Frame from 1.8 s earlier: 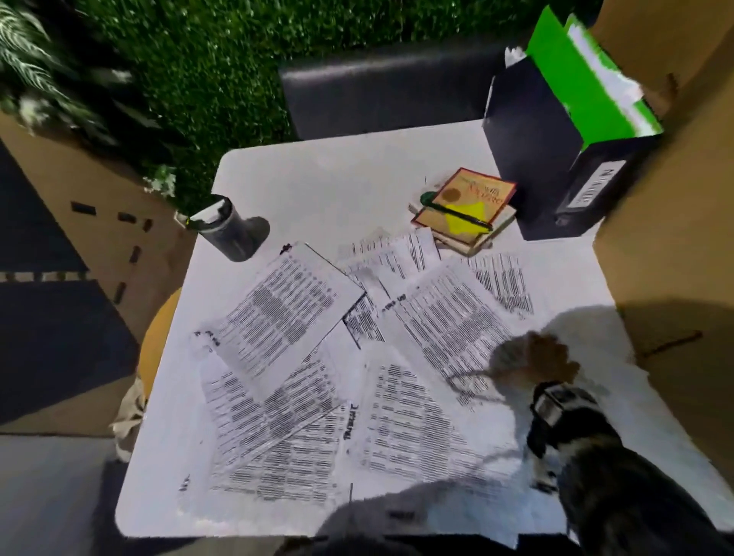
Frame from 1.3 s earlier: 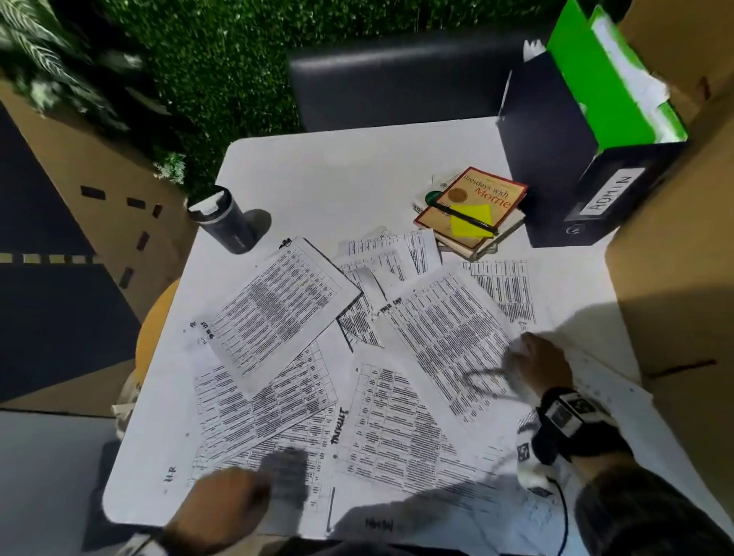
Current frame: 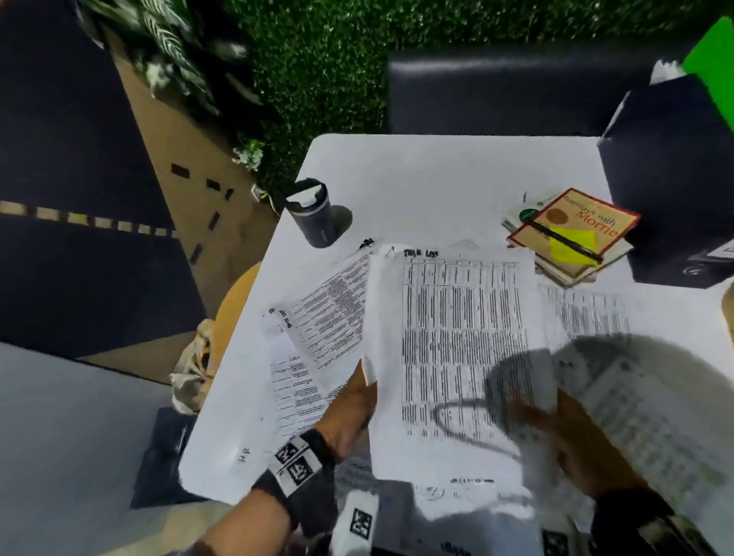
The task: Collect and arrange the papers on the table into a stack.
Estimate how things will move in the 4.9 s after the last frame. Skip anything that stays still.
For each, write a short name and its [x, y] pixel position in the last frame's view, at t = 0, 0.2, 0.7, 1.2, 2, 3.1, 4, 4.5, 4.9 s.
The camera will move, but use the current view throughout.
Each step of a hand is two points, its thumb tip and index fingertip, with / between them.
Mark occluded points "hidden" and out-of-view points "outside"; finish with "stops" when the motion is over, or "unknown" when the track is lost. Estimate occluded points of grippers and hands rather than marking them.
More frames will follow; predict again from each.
printed paper stack: [461, 361] [389, 352] [230, 365] [200, 355] [185, 294] [324, 361] [240, 362] [247, 356] [268, 357]
printed task list sheet: [333, 307] [333, 307] [377, 300] [397, 333] [373, 333] [351, 344] hidden hidden hidden
printed task list sheet: hidden hidden hidden hidden hidden hidden [428, 337] [533, 292] [630, 374]
left hand: [398, 380]/[393, 350] [328, 344]/[339, 344] [185, 391]/[197, 380] [163, 381]/[174, 372] [158, 321]/[162, 312] [275, 331]/[297, 334] [214, 382]/[217, 365] [222, 379]/[218, 358] unknown
right hand: [510, 412]/[502, 390] [428, 393]/[444, 388] [401, 309]/[423, 334] [448, 303]/[450, 313] [417, 319]/[414, 312] [381, 362]/[412, 385] [424, 378]/[442, 365] [595, 307]/[611, 311] [634, 454]/[620, 444]

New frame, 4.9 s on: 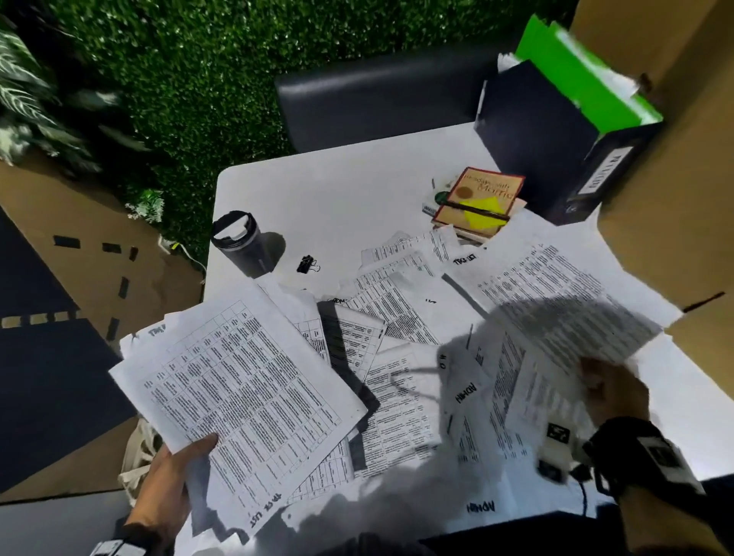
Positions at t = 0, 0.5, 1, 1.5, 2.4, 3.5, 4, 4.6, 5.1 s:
printed paper stack: [251, 399] [284, 388] [310, 392] [360, 384] [368, 364] [321, 419] [145, 521] [137, 490] [102, 449]
printed admin sheet: [358, 342] hidden hidden hidden hidden hidden [314, 352] [322, 279] [358, 446]
printed HR sheet: [396, 413] [396, 413] [396, 413] [396, 413] [396, 413] [396, 413] [396, 413] [396, 413] [349, 397]
printed task list sheet: [562, 300] [544, 375] [535, 374] [568, 388] [612, 372] [321, 419] hidden hidden hidden
right hand: [584, 363]/[574, 357] [597, 409]/[672, 420] [607, 369]/[607, 376] [621, 397]/[663, 398] [652, 362]/[659, 353] [405, 337]/[403, 341] [341, 342]/[355, 305] [383, 281]/[383, 279] [406, 438]/[394, 409]

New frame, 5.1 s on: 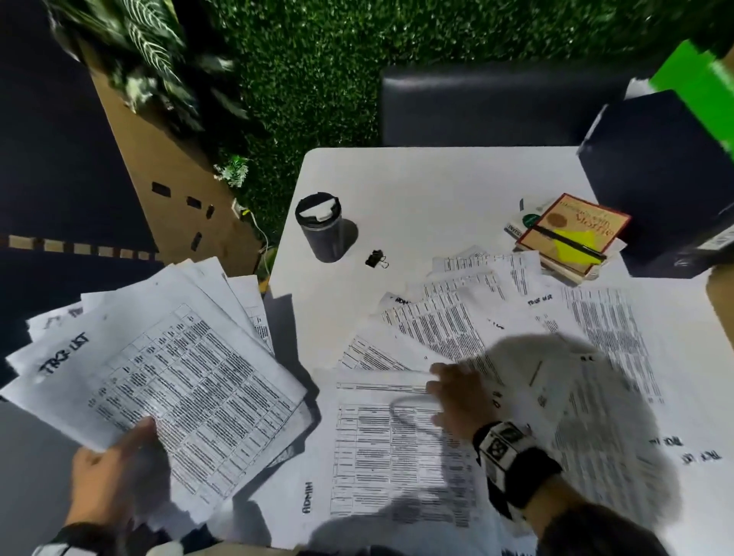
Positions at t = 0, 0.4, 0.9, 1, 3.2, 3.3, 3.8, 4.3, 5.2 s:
printed paper stack: [172, 390] [169, 370] [328, 328] [373, 331] [259, 398] [256, 398] [247, 397] [285, 379] [325, 398]
printed admin sheet: [396, 453] [393, 439] [402, 325] [401, 330] hidden hidden hidden hidden hidden
printed HR sheet: [387, 408] [374, 382] hidden hidden hidden hidden hidden hidden hidden
printed HR sheet: [442, 327] [442, 327] hidden hidden [417, 368] [409, 374] [412, 362] [395, 344] [323, 396]
printed IT sheet: hidden hidden hidden hidden [513, 366] [513, 366] [513, 366] [498, 369] [474, 374]
left hand: [144, 411]/[142, 416] [143, 398]/[138, 391] [316, 349]/[316, 333] [335, 353]/[343, 336] [217, 414]/[208, 417] [219, 414]/[206, 415] [208, 414]/[201, 411] [270, 382]/[264, 375] [305, 393]/[278, 410]
right hand: [448, 460]/[441, 427] [450, 398]/[449, 389] [456, 343]/[461, 333] [449, 364]/[448, 346] [451, 391]/[458, 394] [437, 396]/[454, 412] [446, 378]/[466, 366] [448, 354]/[443, 333] [467, 387]/[511, 400]

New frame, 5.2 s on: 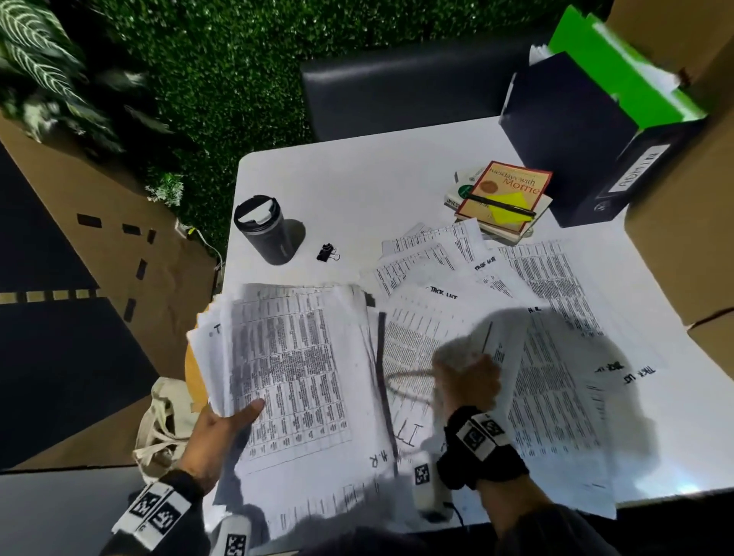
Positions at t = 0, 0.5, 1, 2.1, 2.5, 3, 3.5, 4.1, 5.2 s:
printed paper stack: [292, 395] [276, 397] [263, 395] [355, 405] [358, 373] [394, 361] [363, 406] [290, 448] [243, 409]
printed IT sheet: [436, 344] [435, 355] [484, 330] [535, 274] [605, 169] [445, 337] [362, 400] hidden hidden
tasklist sheet with blue mark: hidden hidden hidden hidden hidden hidden [473, 317] [425, 341] [507, 347]
left hand: [270, 394]/[247, 418] [243, 410]/[223, 424] [232, 410]/[221, 404] [317, 421]/[312, 433] [331, 389]/[322, 385] [362, 383]/[382, 386] [325, 429]/[308, 422] [269, 485]/[261, 486] [223, 438]/[218, 443]
right hand: [430, 357]/[472, 361] [454, 375]/[490, 373] [509, 354]/[515, 338] [580, 273]/[579, 276] [671, 182]/[667, 168] [491, 310]/[488, 303] [451, 344]/[457, 332] [466, 340]/[468, 342] [536, 335]/[537, 326]

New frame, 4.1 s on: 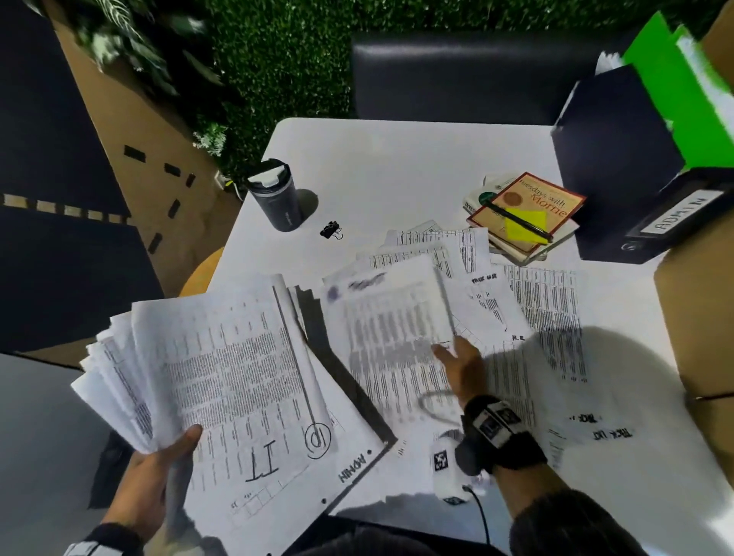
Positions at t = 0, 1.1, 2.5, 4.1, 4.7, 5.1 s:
printed paper stack: [235, 401] [201, 355] [303, 318] [216, 377] [212, 391] [220, 387]
tasklist sheet with blue mark: [396, 338] [476, 366] [385, 304] [217, 371] hidden hidden
printed task list sheet: [487, 304] hidden hidden [466, 342] [410, 316] [398, 316]
left hand: [202, 428]/[200, 427] [173, 374]/[172, 378] [268, 331]/[281, 316] [178, 417]/[173, 430] [180, 421]/[159, 436] unknown
right hand: [436, 348]/[438, 351] [506, 362]/[512, 353] [420, 304]/[448, 273] [516, 334]/[521, 342] [449, 321]/[478, 301] [456, 302]/[463, 296]

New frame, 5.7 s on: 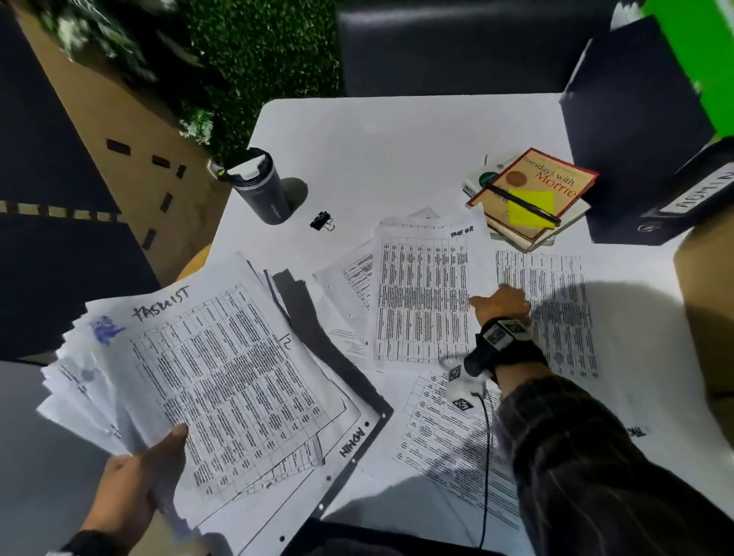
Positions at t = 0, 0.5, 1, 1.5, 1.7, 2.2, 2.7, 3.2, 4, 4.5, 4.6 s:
printed paper stack: [218, 390] [246, 354] [325, 386] [259, 390] [257, 396] [247, 398] [254, 398] [256, 397] [259, 354] [298, 374] [285, 373]
printed task list sheet: [427, 296] [387, 275] [331, 381] hidden hidden hidden hidden hidden hidden hidden hidden
printed admin sheet: [453, 453] [453, 453] [453, 453] [479, 443] [458, 392] [543, 352] [498, 360] [449, 360] [357, 322] [274, 389] [257, 392]
printed table sheet: hidden hidden [494, 345] [494, 345] [494, 345] [494, 345] [494, 345] [447, 285] [306, 227] hidden hidden
left hand: [191, 427]/[175, 452] [232, 377]/[226, 386] [281, 380]/[283, 373] [236, 410]/[218, 438] [232, 414]/[204, 451] [219, 417]/[197, 463] [226, 424]/[201, 455] [225, 422]/[197, 455] [250, 361]/[238, 378] [260, 368]/[221, 392] [233, 365]/[216, 378]
right hand: [470, 296]/[502, 289] [450, 276]/[452, 256] [386, 364]/[398, 343] [478, 410]/[495, 371] [490, 369]/[498, 369] [585, 359]/[614, 358] [529, 359]/[531, 359] [488, 346]/[512, 325] [433, 311]/[447, 275] [353, 379]/[365, 348] [357, 375]/[368, 358]

